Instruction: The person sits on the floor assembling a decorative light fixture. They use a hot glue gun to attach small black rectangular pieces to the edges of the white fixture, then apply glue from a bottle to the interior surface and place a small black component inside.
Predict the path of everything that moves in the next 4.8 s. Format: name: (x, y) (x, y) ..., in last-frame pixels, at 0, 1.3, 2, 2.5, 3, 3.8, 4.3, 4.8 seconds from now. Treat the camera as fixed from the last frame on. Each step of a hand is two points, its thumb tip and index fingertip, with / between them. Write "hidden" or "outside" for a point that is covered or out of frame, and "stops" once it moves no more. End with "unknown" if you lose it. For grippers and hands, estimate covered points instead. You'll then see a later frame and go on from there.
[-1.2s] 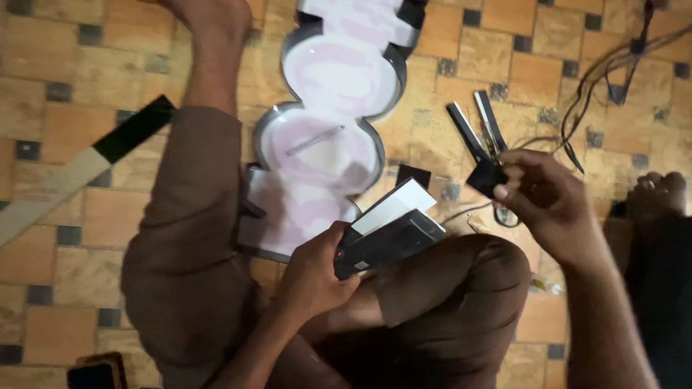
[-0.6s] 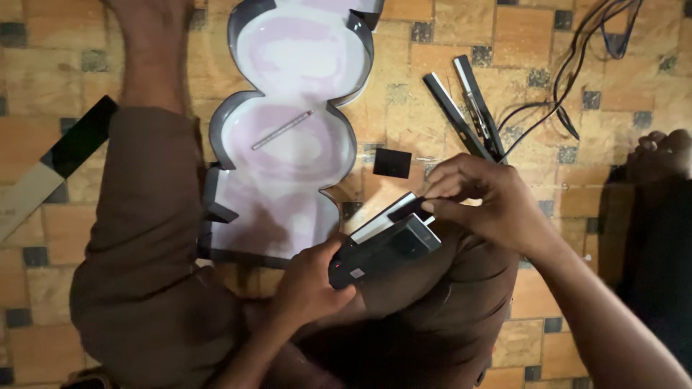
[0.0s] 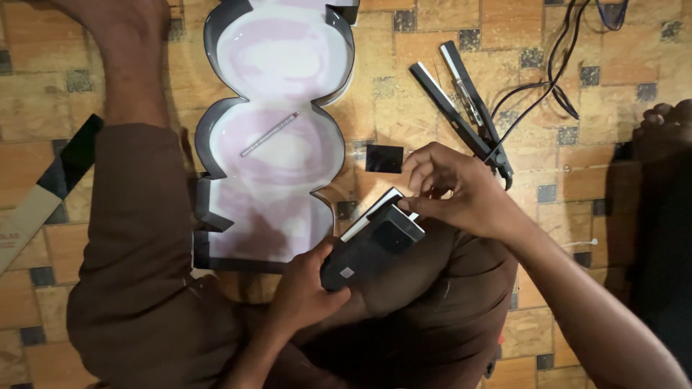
wide black flat iron: (362, 252) (352, 249) (320, 227) (318, 228) (334, 221) (361, 214) (338, 212) (332, 234)
left hand: (346, 288)/(344, 251) (340, 286)/(339, 247) (328, 270)/(324, 257) (327, 273)/(325, 255) (351, 266)/(330, 236) (378, 264)/(340, 225) (367, 251)/(339, 233) (296, 205)/(291, 189)
right hand: (407, 207)/(404, 175) (430, 200)/(412, 185) (356, 196)/(365, 158) (350, 192)/(360, 160) (387, 182)/(363, 172) (356, 246)/(351, 221) (336, 240)/(334, 236) (332, 257)/(328, 252)

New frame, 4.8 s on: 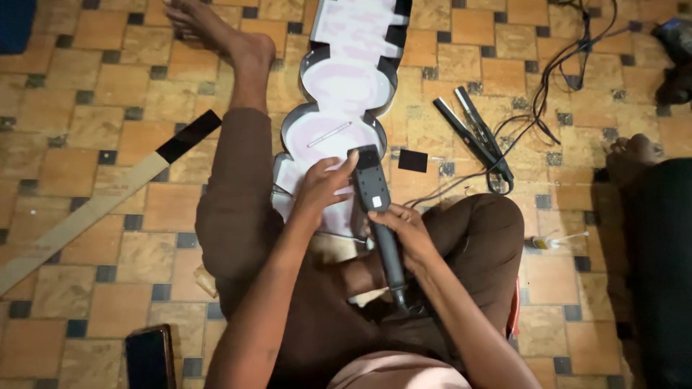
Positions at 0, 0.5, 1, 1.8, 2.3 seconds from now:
wide black flat iron: (375, 197) (362, 216) (362, 218) (369, 214) (368, 214)
left hand: (355, 164)/(346, 164) (362, 174)/(365, 182) (363, 176)/(368, 183) (364, 176)/(359, 180) (366, 176)/(359, 181)
right hand: (373, 215)/(369, 216) (363, 235)/(362, 233) (364, 239)/(364, 237) (369, 236)/(366, 231) (368, 237)/(365, 230)

